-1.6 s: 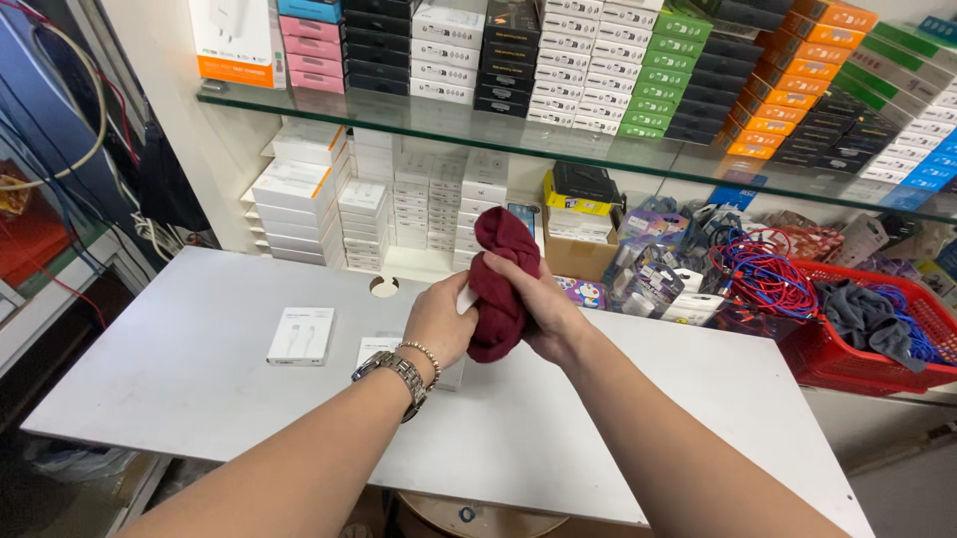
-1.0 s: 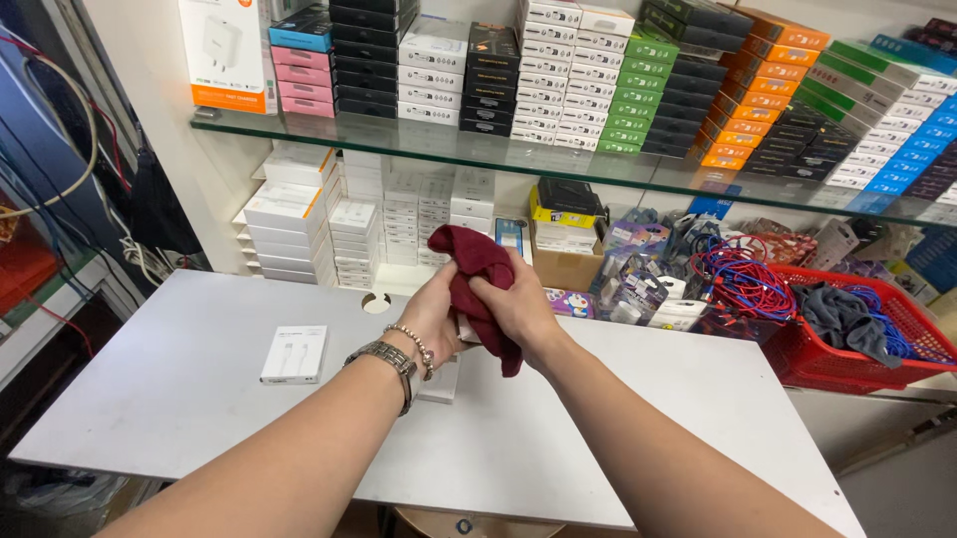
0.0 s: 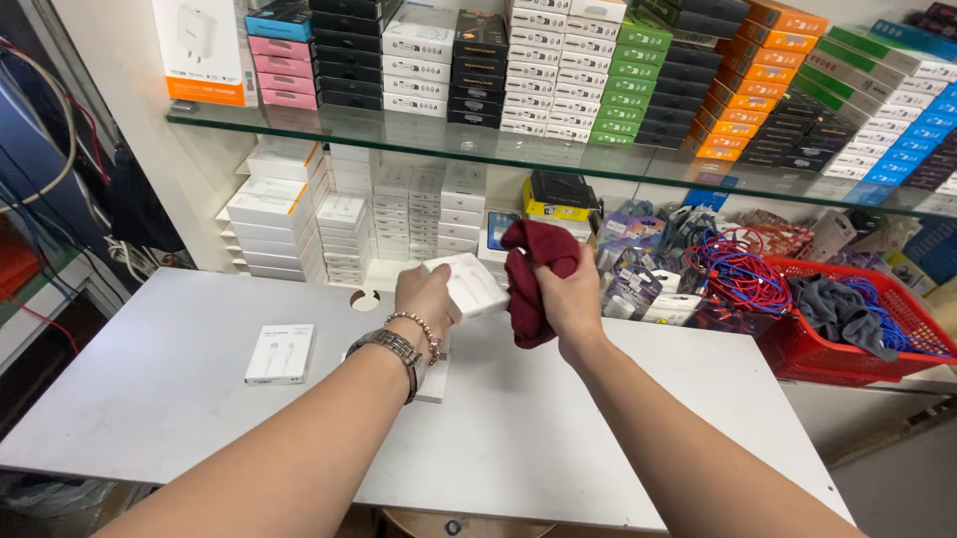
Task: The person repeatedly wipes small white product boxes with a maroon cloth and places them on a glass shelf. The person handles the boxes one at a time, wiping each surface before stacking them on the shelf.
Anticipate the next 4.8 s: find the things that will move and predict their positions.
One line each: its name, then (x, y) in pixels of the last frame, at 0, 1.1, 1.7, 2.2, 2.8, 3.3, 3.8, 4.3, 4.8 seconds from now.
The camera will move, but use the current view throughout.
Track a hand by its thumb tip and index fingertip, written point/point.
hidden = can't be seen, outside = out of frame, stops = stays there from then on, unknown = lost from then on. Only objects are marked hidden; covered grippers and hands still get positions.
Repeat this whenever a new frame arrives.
maroon cloth: (535, 275) (534, 291) (543, 292) (524, 294) (501, 406) stops
small white cable box: (468, 284) (499, 255) (478, 269) (472, 294) (386, 275) (351, 235) (345, 205) (347, 200) (335, 201)
left hand: (449, 266)/(449, 265) (510, 266)/(492, 244) (470, 256)/(462, 256) (447, 279)/(457, 284) (367, 274)/(363, 275) (331, 255)/(321, 252) (354, 232)/(349, 238) (361, 221)/(358, 227) (336, 246)/(345, 248)
right hand: (525, 258)/(545, 246) (554, 248)/(530, 257) (536, 255)/(562, 241) (525, 283)/(552, 260) (417, 279)/(410, 294) (373, 245)/(365, 252) (369, 220)/(375, 215) (363, 214)/(377, 213) (347, 233)/(355, 236)

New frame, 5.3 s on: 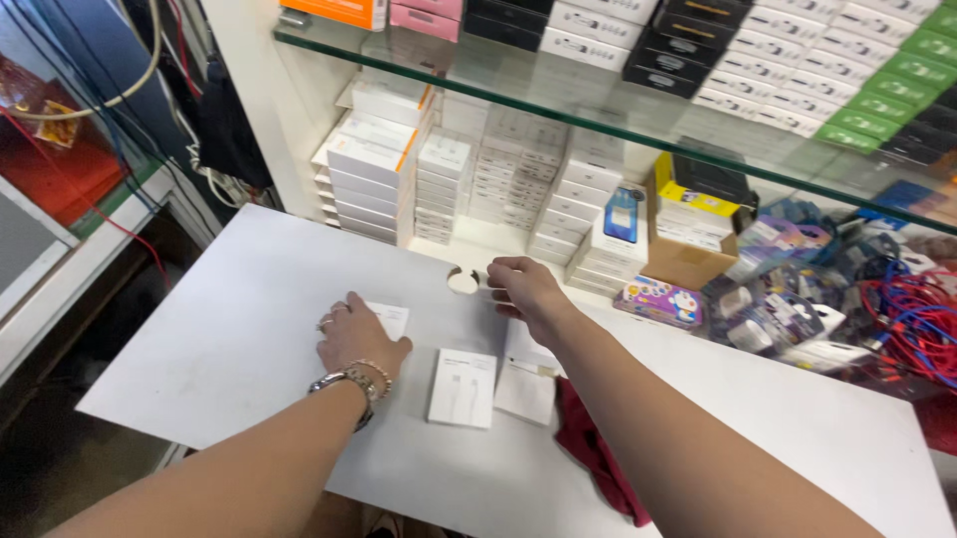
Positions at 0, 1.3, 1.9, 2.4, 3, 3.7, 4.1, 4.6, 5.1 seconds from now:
maroon cloth: (595, 451) (644, 292) (684, 302) (704, 299) (683, 327) (637, 425) (618, 441) stops
small white cable box: (383, 324) (608, 351) (606, 321) (677, 337) (613, 289) (641, 309) (576, 280) (520, 206) (492, 163)
left hand: (411, 344)/(347, 297) (608, 308)/(576, 276) (556, 277)/(570, 269) (624, 247)/(613, 251) (567, 217)/(554, 250) (582, 267)/(567, 274) (532, 273)/(506, 255) (488, 207)/(483, 216) (472, 177)/(471, 187)
right hand: (493, 269)/(494, 268) (652, 293)/(670, 259) (696, 292)/(726, 248) (722, 259)/(669, 251) (734, 308)/(680, 287) (630, 423)/(664, 362) (574, 294)/(556, 295) (523, 233)/(517, 231) (508, 191)/(515, 188)

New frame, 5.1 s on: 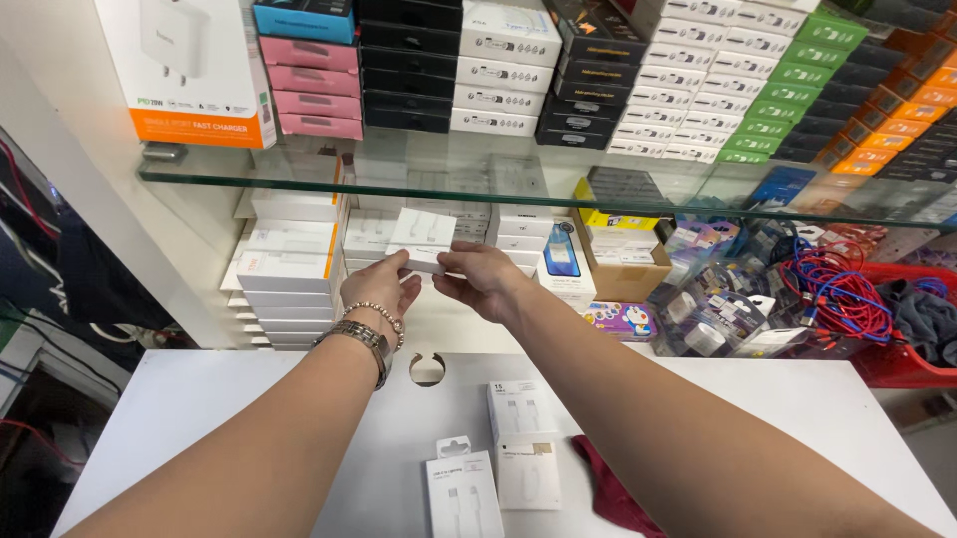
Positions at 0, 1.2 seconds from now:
small white cable box: (422, 239) (375, 223)
left hand: (403, 251)/(404, 261) (370, 250)/(377, 254)
right hand: (442, 257)/(447, 248) (393, 229)/(406, 220)

